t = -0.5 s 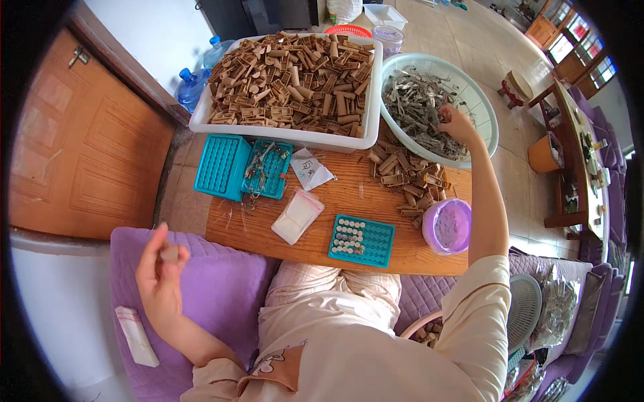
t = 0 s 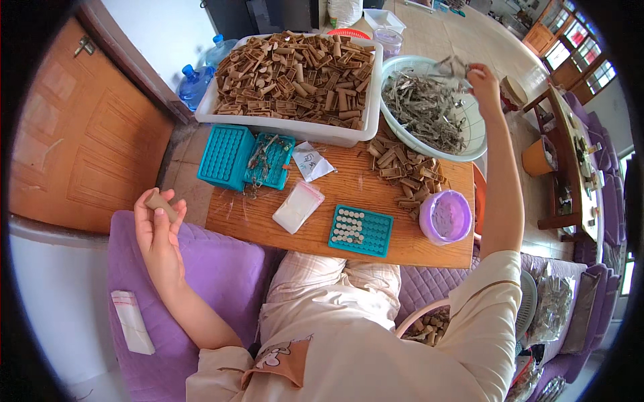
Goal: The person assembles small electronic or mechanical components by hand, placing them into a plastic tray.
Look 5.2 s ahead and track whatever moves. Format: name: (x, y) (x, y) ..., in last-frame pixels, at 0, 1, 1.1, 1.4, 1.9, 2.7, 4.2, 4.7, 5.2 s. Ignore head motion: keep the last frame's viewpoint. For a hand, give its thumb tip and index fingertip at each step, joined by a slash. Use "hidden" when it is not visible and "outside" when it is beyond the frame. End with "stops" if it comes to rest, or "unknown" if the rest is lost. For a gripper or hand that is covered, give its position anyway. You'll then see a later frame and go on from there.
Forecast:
brown cork-shaped plastic shell: (161, 206) (155, 224) (155, 224) (152, 225) (146, 242) (291, 210) (322, 220) (326, 214) (320, 211)
small LED module with coiled silver wire: (458, 69) (455, 82) (449, 84) (387, 91) (437, 60) (321, 203) (331, 226) (330, 218) (320, 210)
left hand: (160, 208)/(158, 187) (153, 231)/(146, 207) (151, 231)/(146, 206) (155, 230)/(145, 211) (155, 231)/(148, 223) (316, 211)/(316, 197) (324, 235)/(331, 209) (329, 224)/(337, 204) (308, 204)/(325, 197)
right hand: (468, 73)/(468, 67) (455, 83)/(454, 82) (447, 84)/(446, 82) (386, 94)/(387, 89) (444, 63)/(436, 57) (333, 208)/(328, 195) (336, 237)/(340, 229) (335, 234)/(332, 222) (334, 231)/(345, 216)

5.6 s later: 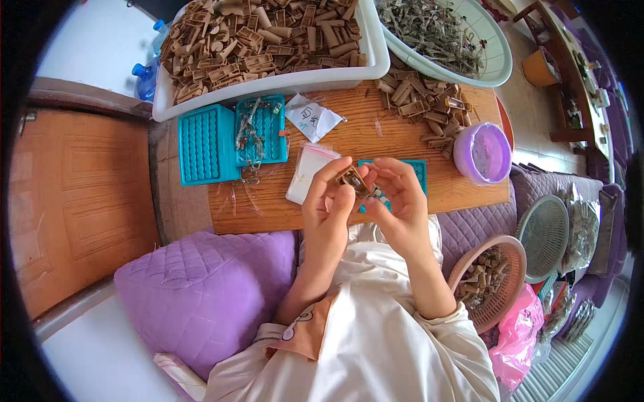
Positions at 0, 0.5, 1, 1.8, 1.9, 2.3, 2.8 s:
brown cork-shaped plastic shell: (353, 184) (338, 175) (360, 193) (355, 201) (356, 202) (369, 209) (378, 214)
small LED module with coiled silver wire: (354, 184) (339, 175) (360, 190) (355, 198) (356, 199) (369, 206) (379, 209)
left hand: (346, 186)/(347, 161) (337, 175)/(340, 155) (362, 185)/(363, 170) (357, 192)/(363, 184) (357, 192)/(363, 185) (371, 203)/(374, 191) (380, 214)/(385, 200)
right hand: (370, 201)/(375, 168) (401, 170)/(400, 159) (397, 168)/(395, 160) (404, 190)/(402, 177) (402, 194)/(401, 182) (396, 201)/(398, 197) (390, 213)/(393, 209)

